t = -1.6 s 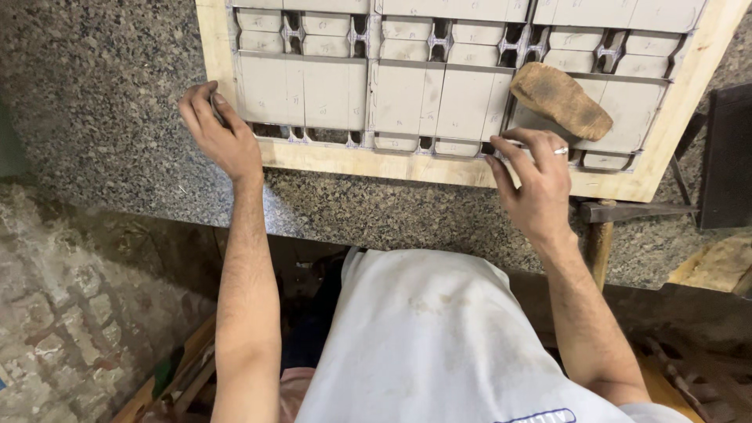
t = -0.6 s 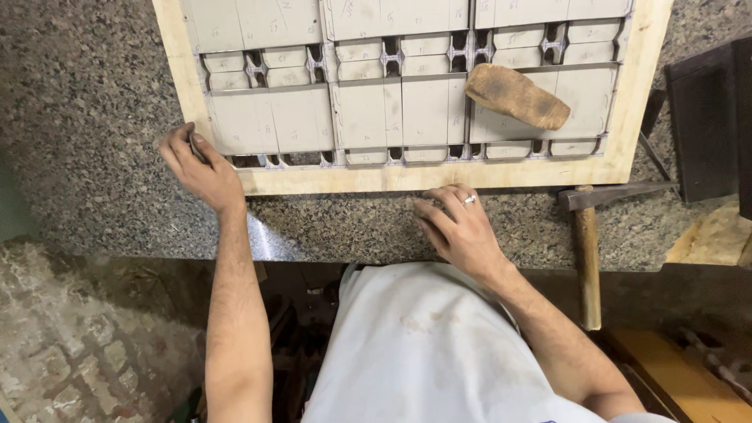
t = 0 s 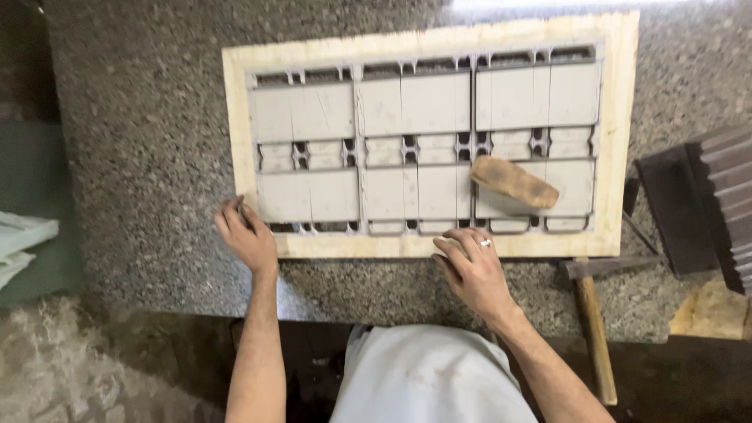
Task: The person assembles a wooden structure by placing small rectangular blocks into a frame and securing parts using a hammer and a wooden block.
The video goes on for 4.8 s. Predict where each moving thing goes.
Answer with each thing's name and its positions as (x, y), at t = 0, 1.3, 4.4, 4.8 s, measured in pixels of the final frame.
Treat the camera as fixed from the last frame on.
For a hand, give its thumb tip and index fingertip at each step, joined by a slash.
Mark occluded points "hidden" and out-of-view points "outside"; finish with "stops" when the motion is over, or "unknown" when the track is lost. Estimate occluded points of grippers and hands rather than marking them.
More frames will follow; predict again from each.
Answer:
wooden die board frame: (425, 146) (425, 146) (425, 146) (410, 161)
small gray block with steel rim: hidden hidden (456, 25) (415, 295)
left hand: (246, 207)/(240, 198) (272, 230)/(266, 220) (255, 208)/(238, 198) (254, 212)/(237, 203)
right hand: (439, 260)/(439, 240) (337, 43)/(348, 18) (453, 34)/(464, 15) (422, 312)/(419, 279)

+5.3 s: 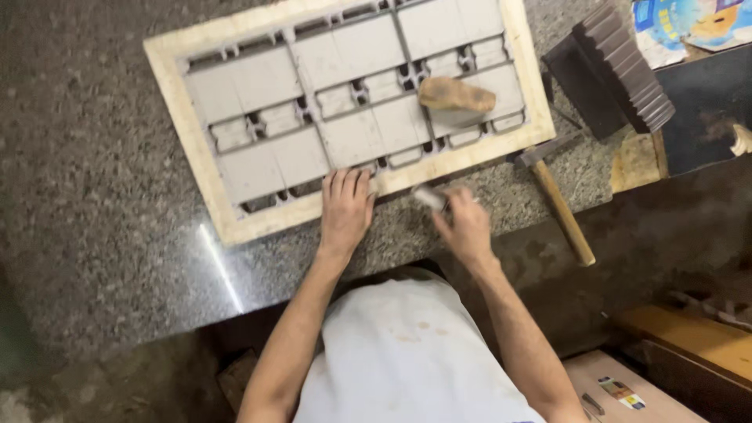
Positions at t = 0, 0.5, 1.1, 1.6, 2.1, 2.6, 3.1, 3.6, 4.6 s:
wooden die board frame: (358, 100) (355, 95) (360, 93) (364, 124) (355, 117) (352, 110) (359, 109) (360, 110) (328, 131)
hammer with wooden handle: (556, 194) (556, 194) (566, 178) (552, 151) (581, 149) (607, 142) (607, 142) (607, 142) (585, 118)
small gray block with steel rim: (429, 197) (373, 123) (399, 141) stops
flat dark metal strip: hidden hidden hidden (551, 175) (551, 175) (531, 172) (536, 178) (527, 172) (522, 63)
left hand: (372, 193)/(364, 169) (363, 181)/(362, 174) (372, 184)/(377, 167) (382, 216)/(382, 199) (409, 215)/(390, 192) (398, 214)/(378, 194) (399, 214)/(383, 192) (395, 208)/(382, 188) (389, 225)/(368, 206)
right hand: (432, 208)/(440, 188) (383, 133)/(384, 107) (573, 191)/(588, 175) (573, 161)/(584, 142) (597, 159)/(612, 143) (542, 190)/(548, 171) (549, 192)/(550, 180) (540, 203)/(541, 183) (580, 149)/(600, 127)

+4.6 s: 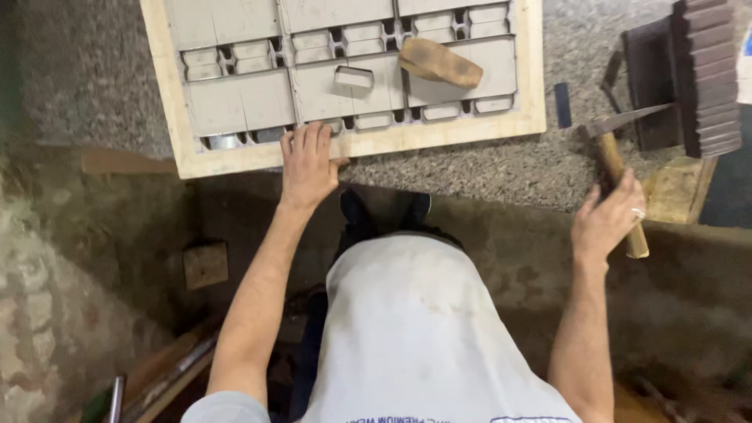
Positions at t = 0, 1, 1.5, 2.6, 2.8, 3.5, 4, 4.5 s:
wooden die board frame: (341, 49) (338, 67) (345, 66) (325, 69) (328, 70) (322, 70) (318, 76) (300, 91)
hammer with wooden handle: (616, 168) (622, 141) (656, 187) (412, 208) (414, 209) (396, 190) (386, 178) (364, 198)
left hand: (344, 160)/(328, 127) (303, 166)/(299, 158) (308, 158)/(305, 151) (298, 158)/(305, 155) (299, 160)/(306, 156) (298, 153)/(300, 144) (293, 161)/(298, 161) (277, 170)/(282, 167)
right hand: (586, 191)/(617, 175) (614, 178)/(632, 163) (621, 193)/(631, 186) (366, 219)/(376, 200) (369, 217)/(380, 198) (350, 206)/(368, 186) (342, 199)/(354, 178) (319, 217)/(334, 196)

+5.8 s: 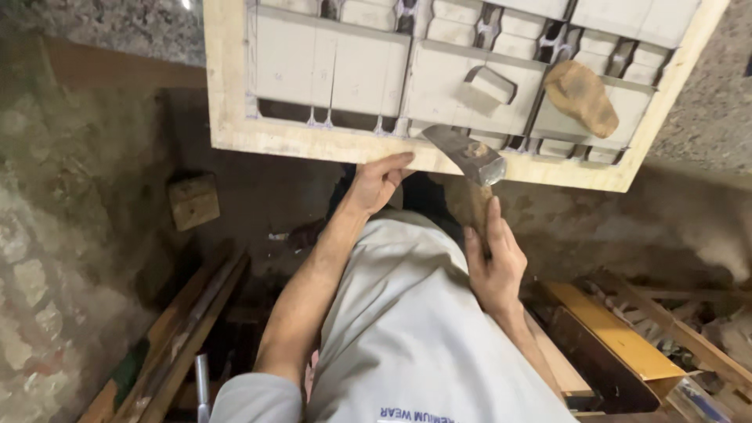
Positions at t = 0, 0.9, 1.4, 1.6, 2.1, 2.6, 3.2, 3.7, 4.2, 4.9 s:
wooden die board frame: (464, 41) (460, 47) (450, 44) (460, 39) (455, 37) (452, 35) (455, 54) outside outside outside
hammer with wooden handle: (479, 194) (470, 206) (462, 196) (458, 185) (514, 210) (572, 215) (547, 165) (646, 118) (705, 192) (686, 213)
small plain gray block: (418, 130) hidden hidden hidden hidden (342, 195) outside stops
left hand: (403, 162)/(409, 155) (397, 164)/(403, 151) (390, 163)/(395, 158) (393, 161)/(393, 167) (390, 167)/(403, 151) (351, 206)/(343, 177) (362, 202)/(352, 161) (410, 143)/(417, 130) (547, 85)/(564, 62) (536, 85)/(553, 68)
right hand: (474, 238)/(502, 205) (469, 239)/(493, 207) (461, 234)/(484, 200) (460, 233)/(484, 200) (497, 243)/(528, 218) (553, 249)/(593, 221) (532, 212)/(575, 183) (616, 166)/(682, 136) (675, 238)/(736, 224) (597, 127)/(612, 89)

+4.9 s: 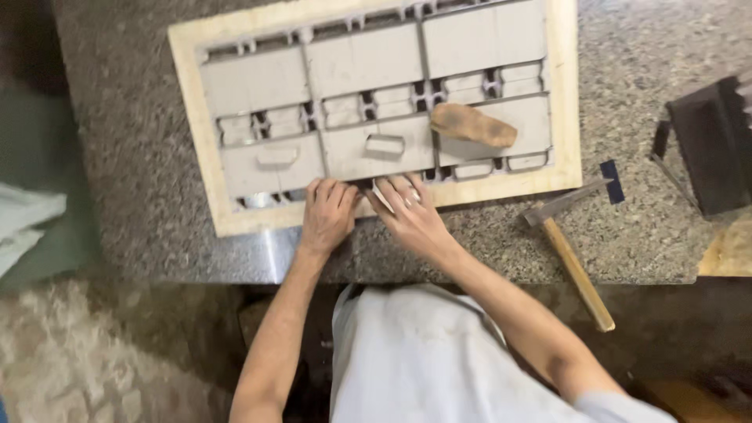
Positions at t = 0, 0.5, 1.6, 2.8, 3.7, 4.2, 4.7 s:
bent steel cutting blade: hidden (345, 190) (328, 191) (284, 206) (310, 201) (281, 205) (313, 194)
left hand: (350, 201)/(351, 188) (335, 202)/(331, 195) (307, 214)/(310, 200) (222, 216)/(217, 208) (209, 208)/(206, 200) (266, 219)/(263, 206) (312, 214)/(318, 198)
right hand: (393, 217)/(379, 194) (359, 194)/(354, 186) (338, 201)/(331, 196) (294, 219)/(274, 208) (325, 222)/(297, 204) (367, 217)/(365, 197) (362, 199)/(356, 185)

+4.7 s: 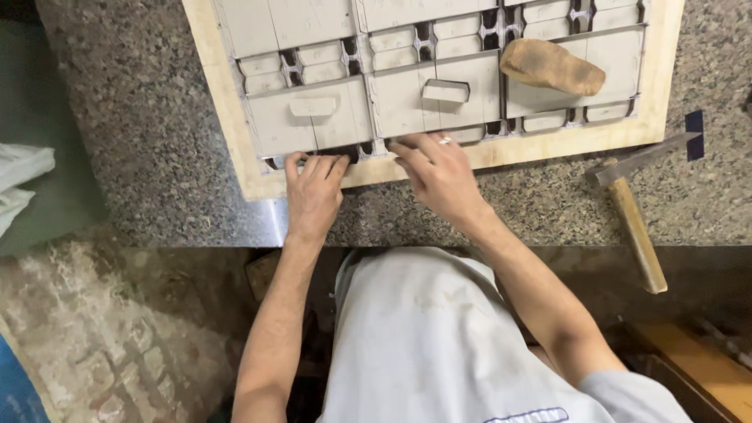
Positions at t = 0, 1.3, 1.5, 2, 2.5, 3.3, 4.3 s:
worn brown wooden block: (552, 67) (384, 154) (394, 153) (377, 171) (335, 165) (392, 155) (421, 162)
bent steel cutting blade: (338, 154) (329, 163) (332, 164) (323, 162) stops
left hand: (337, 176)/(345, 158) (313, 180)/(311, 179) (314, 181)/(310, 181) (262, 163)/(249, 143) (247, 157)/(235, 141) (244, 152)/(232, 136) (301, 134)/(293, 112)
right hand: (402, 161)/(396, 145) (389, 195)/(384, 160) (379, 193)/(375, 159) (347, 209)/(339, 187) (325, 210)/(303, 180) (364, 193)/(360, 161) (400, 207)/(410, 180)

